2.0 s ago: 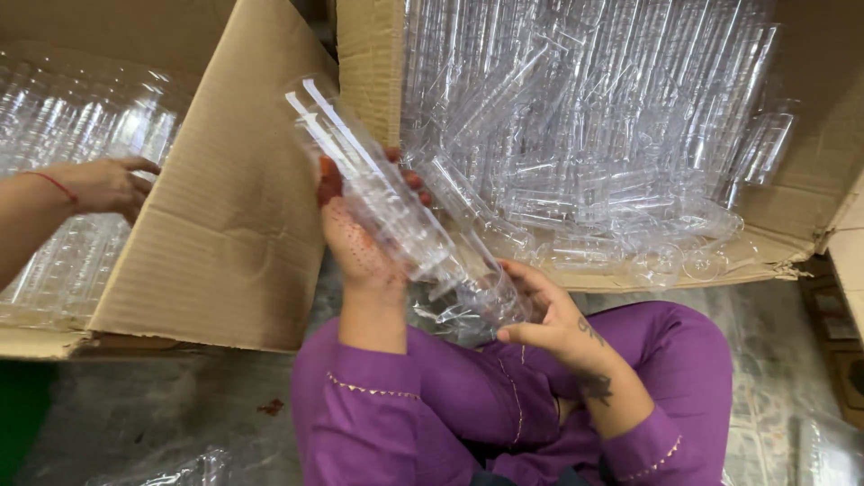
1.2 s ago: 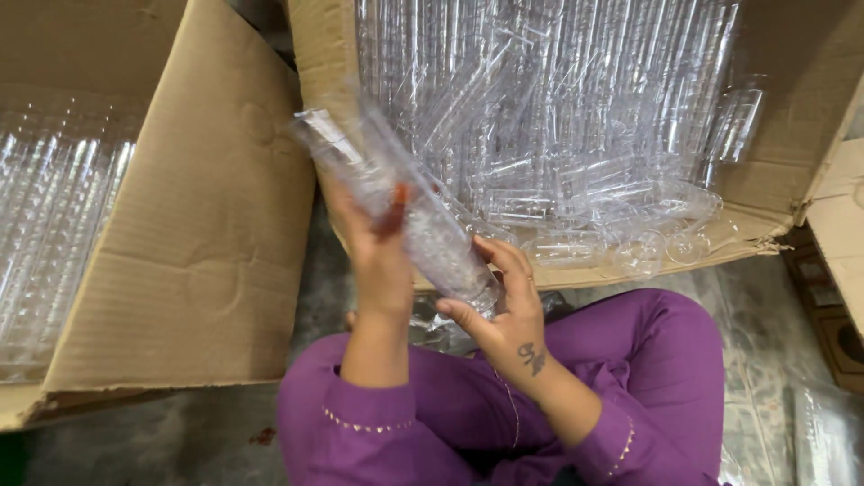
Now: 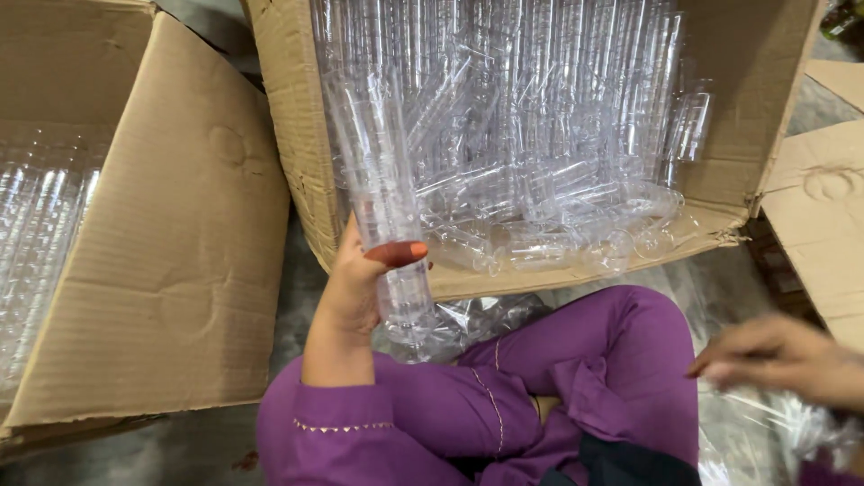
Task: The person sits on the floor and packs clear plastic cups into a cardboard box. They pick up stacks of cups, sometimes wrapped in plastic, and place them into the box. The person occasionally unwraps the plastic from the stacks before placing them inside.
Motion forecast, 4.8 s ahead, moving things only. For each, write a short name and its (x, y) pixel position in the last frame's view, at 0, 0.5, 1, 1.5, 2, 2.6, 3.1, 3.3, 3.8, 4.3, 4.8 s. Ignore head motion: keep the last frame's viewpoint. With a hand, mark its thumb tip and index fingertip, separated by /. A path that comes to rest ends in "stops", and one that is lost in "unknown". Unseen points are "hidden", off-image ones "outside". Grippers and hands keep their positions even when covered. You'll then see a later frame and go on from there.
stack of clear plastic cups: (386, 209) (410, 224) (430, 229) (460, 243) (555, 283) (536, 332) (532, 421) stops
stack of clear plastic cups: hidden hidden hidden hidden hidden hidden hidden hidden (480, 218) (434, 242) (487, 234)
clear plastic cup: (547, 246) (547, 246) (518, 240) (520, 238) (694, 204) hidden hidden hidden hidden hidden hidden
clear plastic cup: hidden hidden hidden hidden hidden hidden hidden hidden hidden (509, 201) (496, 224)
left hand: (418, 252)/(400, 195) (434, 257)/(422, 204) (449, 271)/(442, 201) (472, 313)/(473, 219) (497, 360)/(519, 278) (562, 422)/(513, 342) outside outside/(159, 481) (466, 221)/(434, 203) (427, 186)/(465, 192) (513, 262)/(469, 184)
right hand: (703, 348)/(695, 346) (575, 251)/(596, 207) (579, 234)/(563, 233) (555, 265)/(551, 258) (739, 214)/(738, 239) (555, 485)/(539, 357) (538, 346)/(514, 303) (525, 238)/(511, 223) (502, 256)/(511, 205) (499, 201)/(529, 167) (530, 214)/(508, 193)

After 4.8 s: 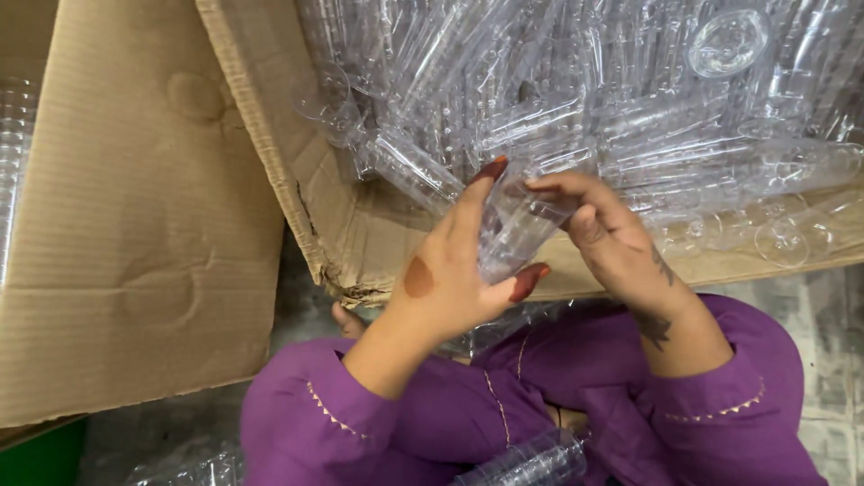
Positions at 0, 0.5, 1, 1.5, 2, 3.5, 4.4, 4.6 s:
stack of clear plastic cups: (510, 232) (488, 225) (386, 197) (413, 215) (455, 204) (536, 213) (492, 190) (506, 196)
clear plastic cup: (527, 216) (505, 203) hidden hidden hidden hidden hidden hidden
clear plastic cup: hidden hidden (534, 226) (489, 265) hidden hidden hidden hidden
clear plastic cup: (728, 43) (728, 43) (728, 43) (728, 43) (740, 54) outside outside hidden
left hand: (541, 276)/(487, 162) (529, 271)/(492, 173) (409, 205)/(386, 125) (422, 239)/(380, 146) (473, 231)/(465, 189) (515, 297)/(503, 187) (475, 283)/(456, 171) (497, 286)/(475, 158)
right hand: (576, 210)/(553, 168) (510, 226)/(504, 194) (558, 269)/(541, 173) (488, 309)/(496, 213) (687, 96)/(706, 67) outside outside (826, 476)/(858, 449)

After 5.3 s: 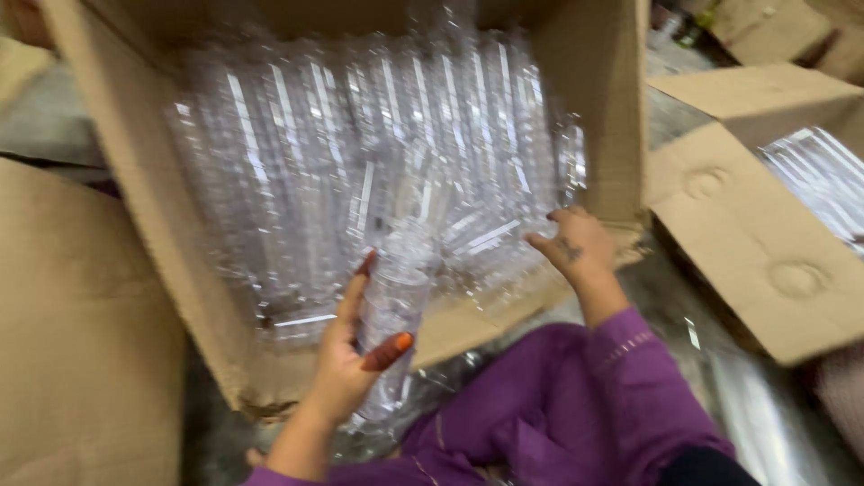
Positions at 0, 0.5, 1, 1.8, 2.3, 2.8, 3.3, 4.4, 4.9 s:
stack of clear plastic cups: (402, 281) (346, 263) (319, 291) (297, 296) (305, 300) (324, 324) (348, 367) (360, 309) (352, 310)
clear plastic cup: hidden (484, 224) (413, 281) (430, 290) (435, 290) (452, 290) outside hidden hidden
left hand: (411, 341)/(370, 259) (377, 322)/(328, 258) (366, 328)/(326, 273) (334, 344)/(340, 291) (350, 349)/(344, 292) (384, 392)/(370, 336) (379, 385)/(363, 340) (403, 375)/(358, 303) (296, 340)/(373, 293)
right hand: (547, 231)/(560, 222) (525, 209)/(526, 193) (450, 252)/(450, 234) (472, 247)/(470, 237) (471, 242)/(473, 230) (477, 309)/(518, 250) outside/(820, 484) (669, 404)/(663, 361) (541, 257)/(566, 218)

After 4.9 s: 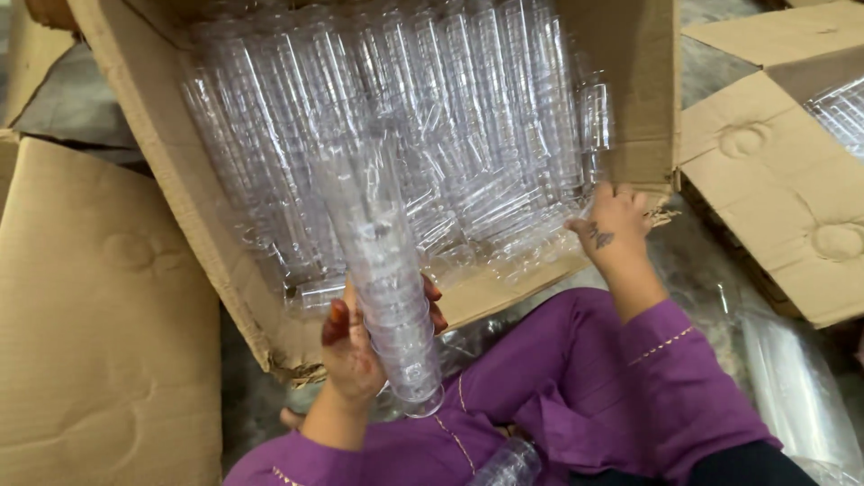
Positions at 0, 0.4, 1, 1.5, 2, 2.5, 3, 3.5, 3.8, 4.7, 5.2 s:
stack of clear plastic cups: (382, 277) (359, 263) (390, 270) (442, 290) (498, 288) (420, 379) (350, 431) (542, 434) (444, 391) (426, 377) (452, 364)
clear plastic cup: hidden hidden (546, 215) (625, 113) (635, 184) (728, 373) outside outside hidden hidden hidden
left hand: (332, 306)/(401, 261) (281, 288)/(384, 251) (339, 284)/(400, 240) (436, 310)/(433, 262) (470, 353)/(452, 266) (378, 395)/(431, 348) outside/(341, 385) outside/(542, 415) outside/(411, 401) (570, 454)/(433, 423) (605, 474)/(503, 399)
right hand: (568, 224)/(594, 182) (501, 268)/(474, 240) (595, 205)/(556, 181) (683, 127)/(737, 29) (712, 195)/(727, 78) (740, 372)/(701, 266) outside outside/(609, 468) outside/(589, 476) outside outside/(575, 442)

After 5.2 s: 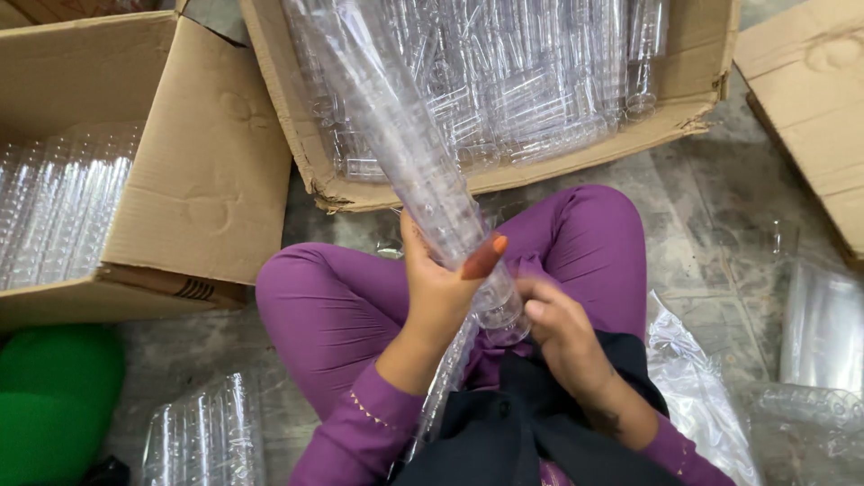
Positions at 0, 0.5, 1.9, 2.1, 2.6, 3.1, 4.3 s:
stack of clear plastic cups: (412, 162) (380, 154) (391, 155) (451, 181) (290, 154) (343, 198) (360, 210)
clear plastic cup: hidden (548, 288) hidden hidden (526, 292) (492, 237) (518, 274)
left hand: (501, 244)/(447, 196) (461, 226)/(411, 189) (479, 261)/(435, 211) (503, 300)/(477, 230) (431, 267)/(410, 194) (476, 301)/(442, 222) (449, 323)/(462, 245)
right hand: (527, 311)/(517, 267) (551, 316)/(542, 245) (489, 326)/(462, 299) (515, 326)/(484, 295) (527, 322)/(519, 237) (515, 299)/(551, 245) (573, 236)/(639, 167)

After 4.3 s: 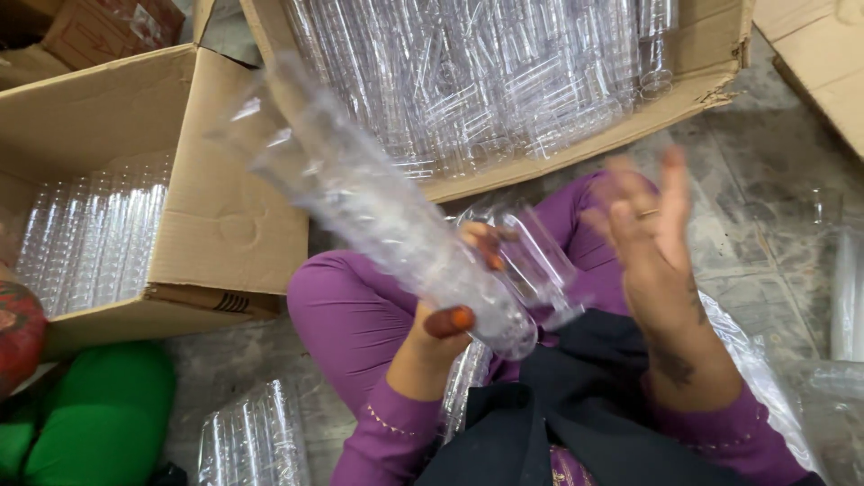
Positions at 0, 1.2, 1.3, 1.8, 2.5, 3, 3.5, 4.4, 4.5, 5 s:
stack of clear plastic cups: (378, 216) (404, 149) (400, 158) (354, 174) (397, 169) (337, 154) (620, 238) (604, 243) (574, 232) (392, 171)
clear plastic cup: hidden hidden hidden hidden hidden (604, 227) (852, 94) (674, 138) hidden hidden
left hand: (471, 319)/(479, 241) (444, 243)/(462, 215) (440, 242)/(452, 216) (427, 257)/(446, 225) (450, 256)/(466, 212) (411, 243)/(421, 218) (564, 344)/(550, 290) (574, 346)/(549, 291) (571, 318)/(540, 276) (467, 229)/(430, 224)
right hand: (591, 224)/(656, 147) (499, 303)/(516, 215) (478, 328)/(482, 250) (495, 320)/(494, 298) (487, 345)/(503, 220) (567, 236)/(608, 164) outside (685, 116)/(690, 90) (673, 133)/(665, 109) (495, 320)/(494, 305)

